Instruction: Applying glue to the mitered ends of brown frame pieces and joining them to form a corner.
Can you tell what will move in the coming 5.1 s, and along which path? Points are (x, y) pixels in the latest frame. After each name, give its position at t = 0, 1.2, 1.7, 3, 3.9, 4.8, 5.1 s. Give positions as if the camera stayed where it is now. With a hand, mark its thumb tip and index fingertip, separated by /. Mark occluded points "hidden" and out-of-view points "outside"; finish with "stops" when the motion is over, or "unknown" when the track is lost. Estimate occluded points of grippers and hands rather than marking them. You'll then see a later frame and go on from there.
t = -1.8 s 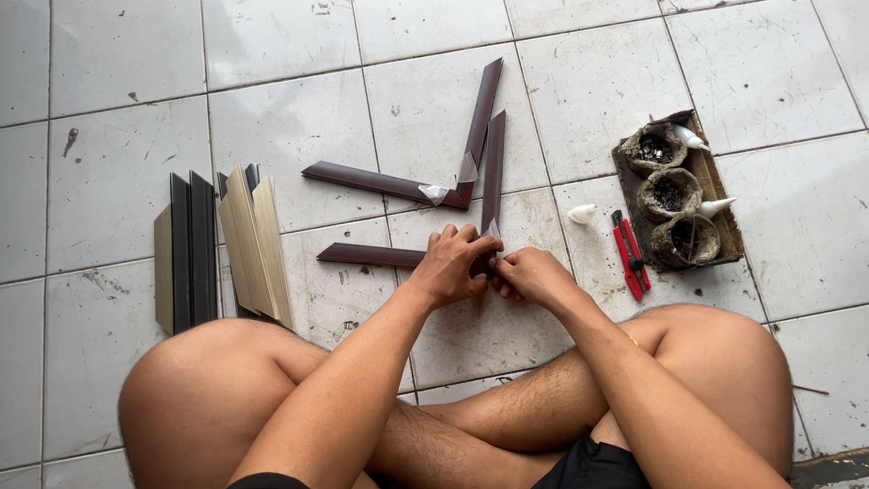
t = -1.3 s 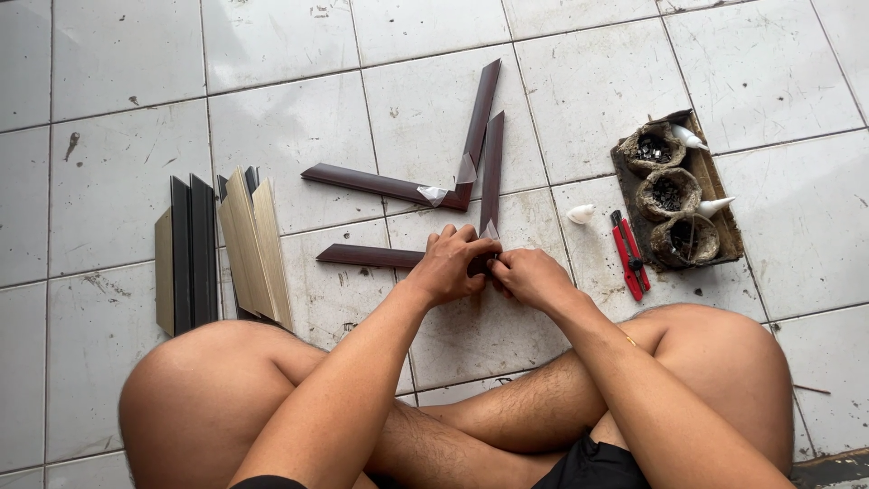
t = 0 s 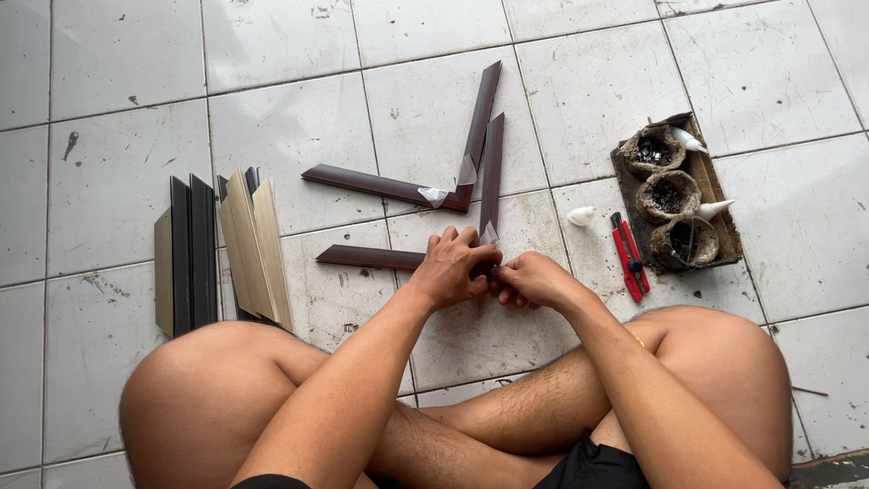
left hand: (481, 278)/(494, 261) (481, 278)/(493, 262) (481, 278)/(494, 262) (480, 278)/(498, 259) (474, 276)/(463, 252) (480, 279)/(471, 259) (480, 279)/(471, 261)
right hand: (501, 275)/(501, 295) (514, 282)/(510, 293) (502, 273)/(503, 287) (502, 272)/(505, 286) (496, 258)/(501, 274) stops

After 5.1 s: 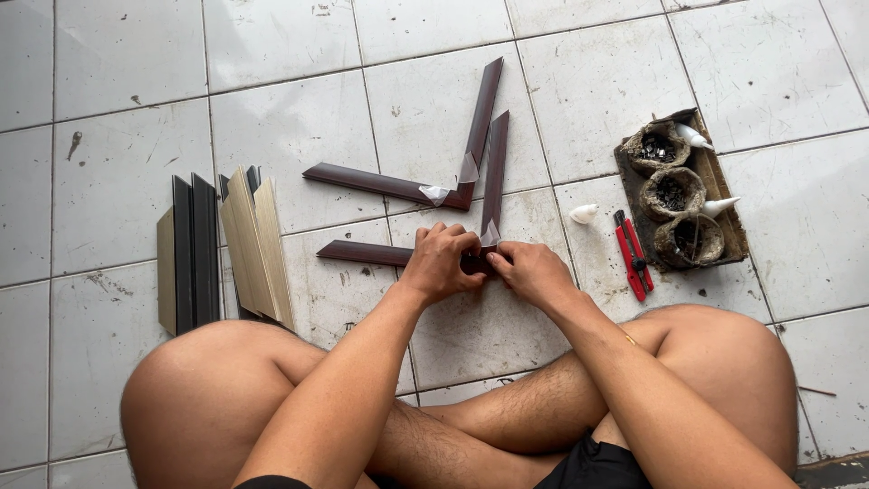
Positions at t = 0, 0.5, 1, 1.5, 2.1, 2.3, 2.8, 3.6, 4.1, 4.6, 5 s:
left hand: (481, 276)/(472, 257) (481, 277)/(472, 257) (481, 277)/(471, 257) (482, 276)/(475, 257) (481, 277)/(478, 258) (481, 276)/(480, 254) (482, 276)/(490, 239) (483, 276)/(492, 261) stops
right hand: (493, 259)/(502, 276) (493, 259)/(502, 276) (494, 259)/(503, 277) (493, 258)/(502, 276) (493, 259)/(499, 275) (493, 260)/(499, 276) (489, 259)/(499, 274) (511, 283)/(507, 286) (503, 273)/(500, 286) stops

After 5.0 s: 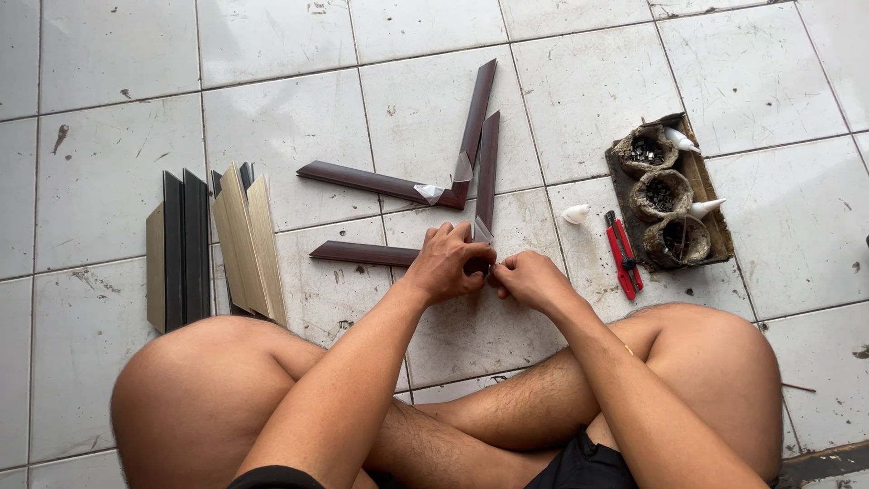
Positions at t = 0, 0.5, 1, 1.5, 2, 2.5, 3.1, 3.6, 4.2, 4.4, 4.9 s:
small white glue bottle: (576, 215) (576, 215) (576, 215) (576, 215) (584, 220) (504, 281) stops
right hand: (495, 275)/(499, 293) (494, 279)/(498, 296) (493, 272)/(502, 292) (600, 213)/(600, 201) (576, 227)/(578, 211) (509, 298)/(516, 292) stops

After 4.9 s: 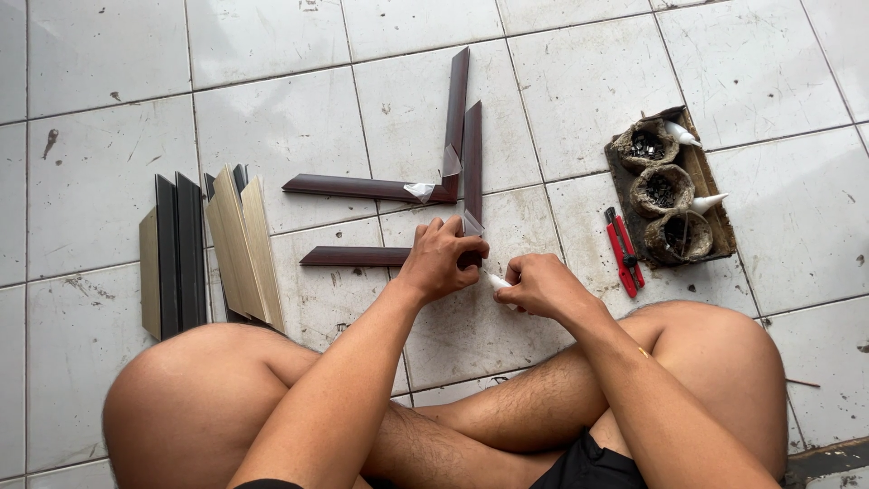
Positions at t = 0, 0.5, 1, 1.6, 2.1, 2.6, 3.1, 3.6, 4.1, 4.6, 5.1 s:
L-shaped brown frame corner: (466, 251) (466, 251) (465, 251) (464, 251) (465, 253) (465, 253) (466, 253) (467, 254) (466, 257) (466, 252) (503, 263)
small white glue bottle: (498, 284) (498, 284) (570, 217) (562, 211) stops
left hand: (472, 269)/(480, 257) (473, 269)/(481, 256) (472, 269)/(482, 256) (472, 269)/(480, 258) (472, 272)/(477, 257) (472, 270)/(480, 258) (475, 274)/(477, 256) (479, 272)/(479, 249) (450, 191)/(447, 213) (453, 270)/(449, 250) (482, 247)/(488, 306)
right hand: (501, 300)/(515, 298) (503, 300)/(515, 298) (561, 231)/(570, 212) (496, 277)/(506, 255) (490, 268)/(490, 257) (499, 281)/(502, 257) (503, 252)/(507, 270) (503, 252)/(507, 271) (511, 260)/(506, 249) (507, 249)/(503, 260) (523, 226)/(508, 237)

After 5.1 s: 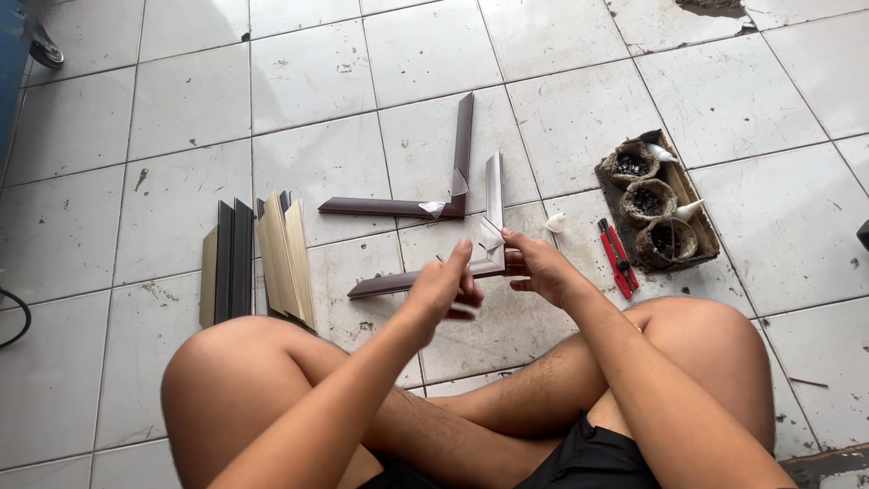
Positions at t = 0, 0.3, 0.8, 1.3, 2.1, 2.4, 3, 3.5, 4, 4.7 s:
L-shaped brown frame corner: (489, 262) (482, 250) (466, 236) (466, 244) (465, 244) (465, 243) stops
left hand: (463, 239)/(471, 291) (454, 243)/(464, 259) (448, 201)/(441, 196) (445, 207)/(441, 202) (445, 208)/(443, 201) (445, 208)/(443, 201) (461, 255)/(449, 186) (461, 247)/(455, 221) (463, 246)/(450, 222) (461, 248)/(447, 227)
right hand: (507, 233)/(497, 246) (482, 231)/(486, 236) (477, 232)/(487, 222) (474, 239)/(488, 224) (474, 237)/(479, 227) (474, 236)/(480, 225) (459, 245)/(460, 224) (461, 252)/(457, 235) (458, 245)/(453, 235) (458, 245)/(453, 235)

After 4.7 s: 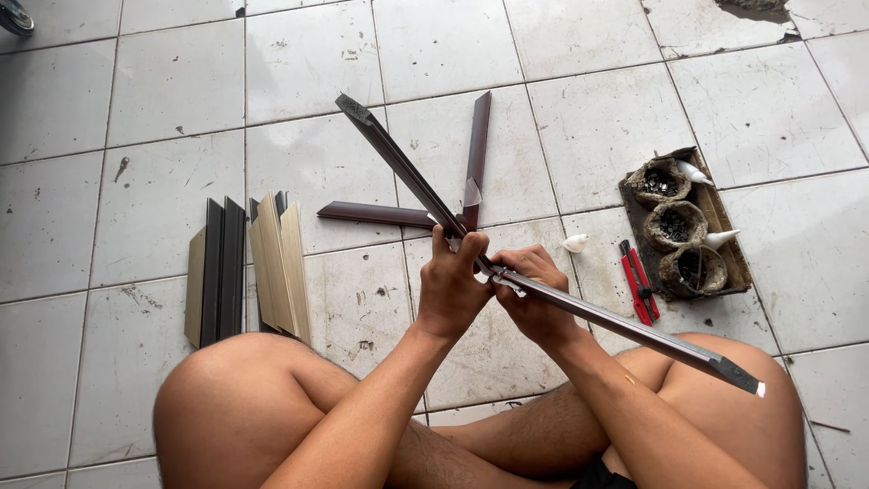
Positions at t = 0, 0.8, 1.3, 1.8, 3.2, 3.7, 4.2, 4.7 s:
L-shaped brown frame corner: (490, 269) (489, 269) (479, 271) (487, 283) (486, 286) (486, 286) (486, 287) (486, 279)
small white glue bottle: (574, 243) (574, 243) (574, 243) (536, 268) (527, 279) (527, 278) (536, 272) (565, 241)
left hand: (491, 271)/(479, 250) (488, 268)/(480, 254) (464, 264)/(475, 255) (479, 272)/(484, 262) (480, 283)/(485, 264) (479, 283)/(484, 264) (478, 281)/(485, 264) (482, 271)/(482, 258)
right hand: (492, 274)/(488, 263) (494, 286)/(487, 259) (572, 271)/(599, 227) (525, 286)/(522, 275) (516, 295)/(513, 290) (515, 295)/(516, 293) (525, 287)/(522, 286) (556, 256)/(556, 235)

